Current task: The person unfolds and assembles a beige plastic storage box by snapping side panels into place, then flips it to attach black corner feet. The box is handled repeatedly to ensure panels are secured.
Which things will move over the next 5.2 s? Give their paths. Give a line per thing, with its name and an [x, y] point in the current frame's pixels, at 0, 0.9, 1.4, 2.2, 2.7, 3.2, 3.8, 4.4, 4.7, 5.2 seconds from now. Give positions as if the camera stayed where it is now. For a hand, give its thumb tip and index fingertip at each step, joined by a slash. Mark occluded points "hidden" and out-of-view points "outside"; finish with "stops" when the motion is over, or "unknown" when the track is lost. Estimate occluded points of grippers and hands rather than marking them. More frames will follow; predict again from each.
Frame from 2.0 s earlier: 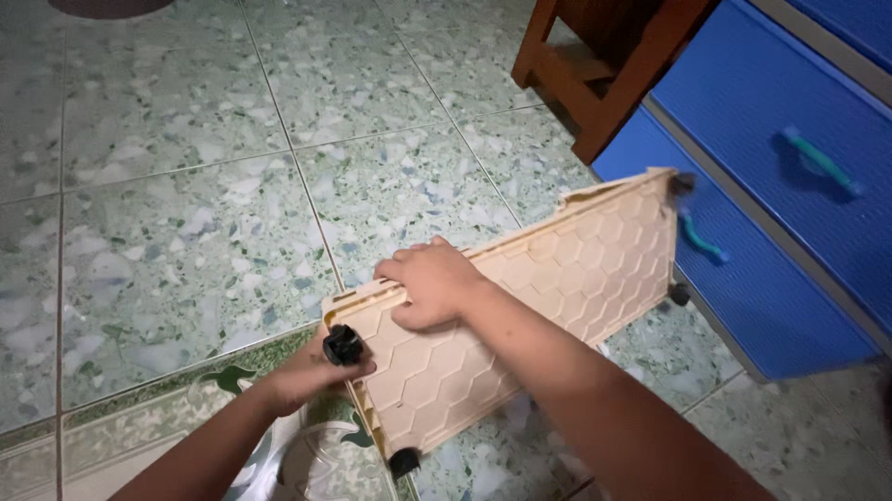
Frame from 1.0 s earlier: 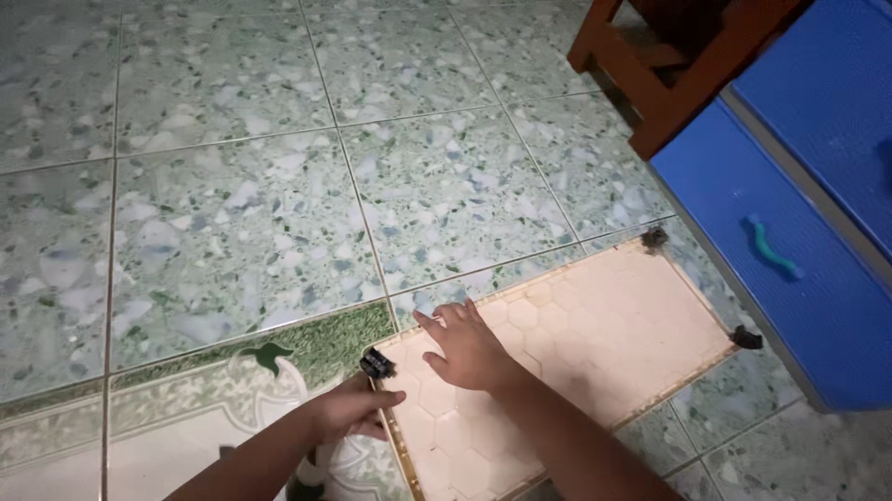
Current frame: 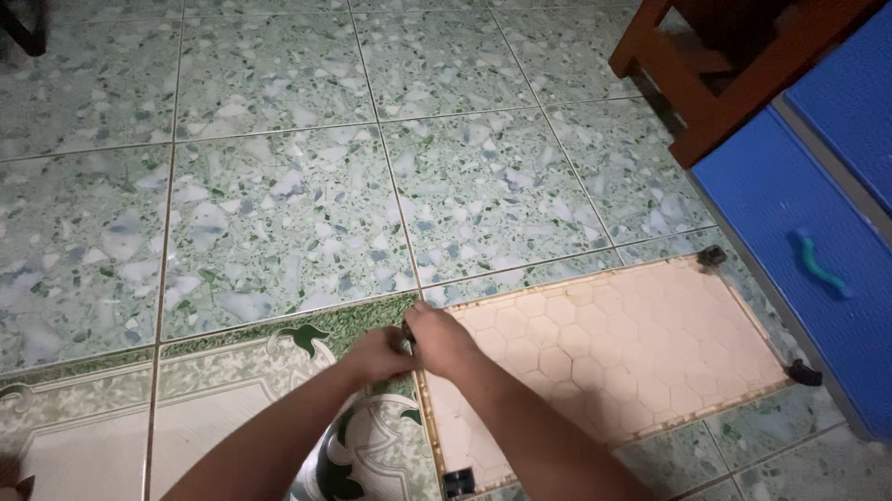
beige plastic honeycomb box base: [602, 370] [606, 351] [606, 351] [602, 337] [606, 337] [614, 337] [615, 337] [611, 340] stops
black caster wheel: [410, 331] [493, 404] hidden hidden hidden hidden hidden hidden hidden hidden
black caster wheel: [459, 483] [459, 483] hidden hidden hidden [494, 380] [490, 383] [496, 381] [496, 381] [532, 361]
left hand: [413, 361]/[403, 344] [452, 397]/[451, 373] [443, 424]/[455, 406] [432, 410]/[433, 390] [426, 408]/[426, 397] [439, 396]/[427, 381] [428, 402]/[451, 369] [438, 409]/[434, 387] [433, 406]/[430, 386] [425, 401]/[435, 384]
right hand: [418, 345]/[413, 324] [480, 425]/[482, 412] [491, 435]/[499, 409] [462, 417]/[471, 389] [468, 418]/[476, 387] [457, 399]/[482, 383] [449, 406]/[476, 382] [445, 408]/[473, 383] stops

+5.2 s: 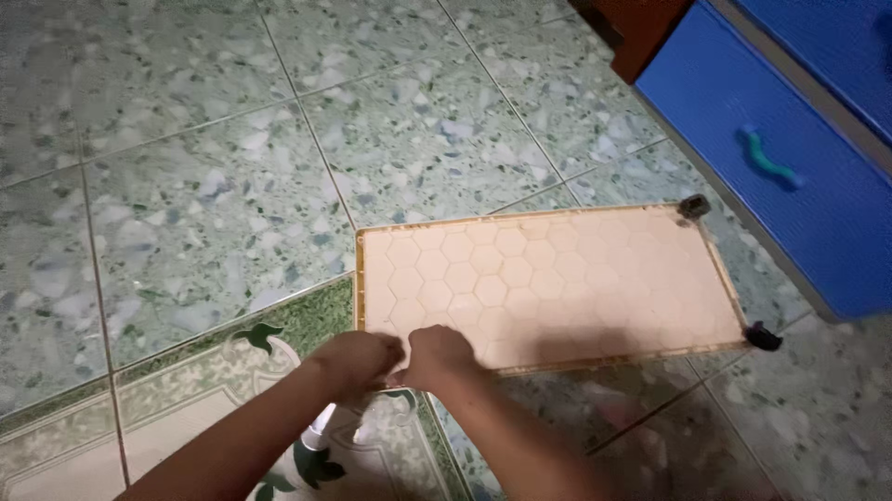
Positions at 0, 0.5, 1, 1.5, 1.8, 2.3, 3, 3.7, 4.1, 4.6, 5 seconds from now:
beige plastic honeycomb box base: [546, 292] [531, 285] [532, 263] [532, 263] [532, 263] [537, 245] [548, 246] [550, 248] [550, 248] [550, 248] [539, 252]
black caster wheel: hidden hidden [506, 268] [619, 238] hidden hidden hidden hidden hidden hidden hidden
black caster wheel: [379, 340] [385, 306] [461, 230] [603, 231] [631, 266] hidden hidden hidden hidden hidden hidden
black caster wheel: [762, 337] [762, 337] [762, 337] [762, 337] [762, 337] [759, 304] [736, 304] [785, 266] [695, 232] hidden hidden
left hand: [376, 385]/[385, 365] [382, 312]/[398, 281] [460, 217]/[462, 221] [587, 218]/[625, 229] [662, 258]/[645, 272] [680, 317]/[690, 278] [679, 312]/[697, 276] [690, 260]/[674, 275] [645, 210]/[670, 226] [638, 231]/[637, 226] [639, 247]/[648, 227]
right hand: [389, 388]/[422, 358] [389, 379]/[410, 347] [516, 263]/[495, 249] [623, 260]/[634, 230] [708, 267]/[703, 249] [715, 326]/[716, 297] [709, 324]/[714, 312] [748, 274]/[734, 258] [666, 259]/[668, 227] [690, 222]/[693, 213] [684, 232]/[663, 194]

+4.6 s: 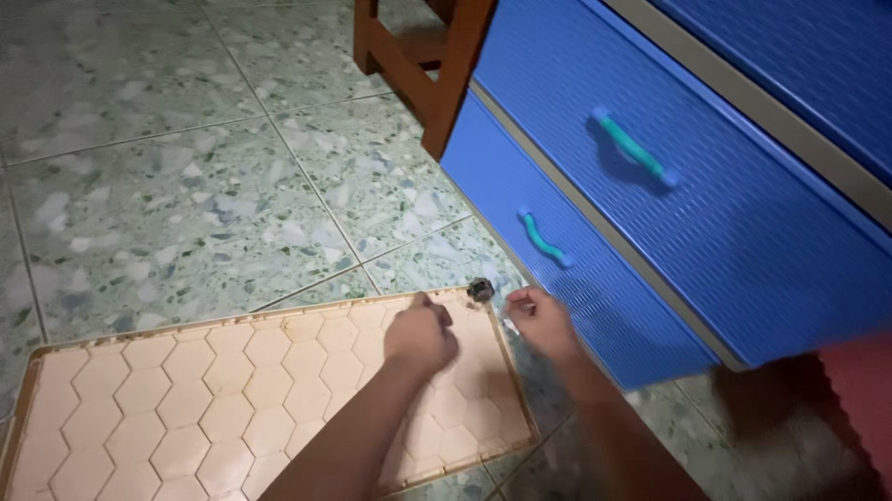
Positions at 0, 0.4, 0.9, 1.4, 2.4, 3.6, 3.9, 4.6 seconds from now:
beige plastic honeycomb box base: [272, 411] [280, 413] [285, 413] [271, 415] [272, 418] [287, 400] [285, 397] [291, 393]
black caster wheel: [479, 291] [485, 294] [488, 298] [488, 298] [501, 347] [510, 353] [509, 352] [508, 366]
left hand: [445, 334]/[447, 327] [451, 350]/[462, 323] [450, 354]/[461, 327] [449, 364]/[459, 337] [458, 386]/[482, 368] [486, 388]/[486, 353] [493, 375]/[479, 346] [493, 402]/[490, 378]
right hand: [506, 310]/[511, 298] [496, 326]/[472, 287] [518, 279]/[518, 275] [583, 377]/[572, 341] [504, 366]/[498, 346] [508, 379]/[507, 355] [513, 379]/[511, 355] [518, 388]/[505, 364]

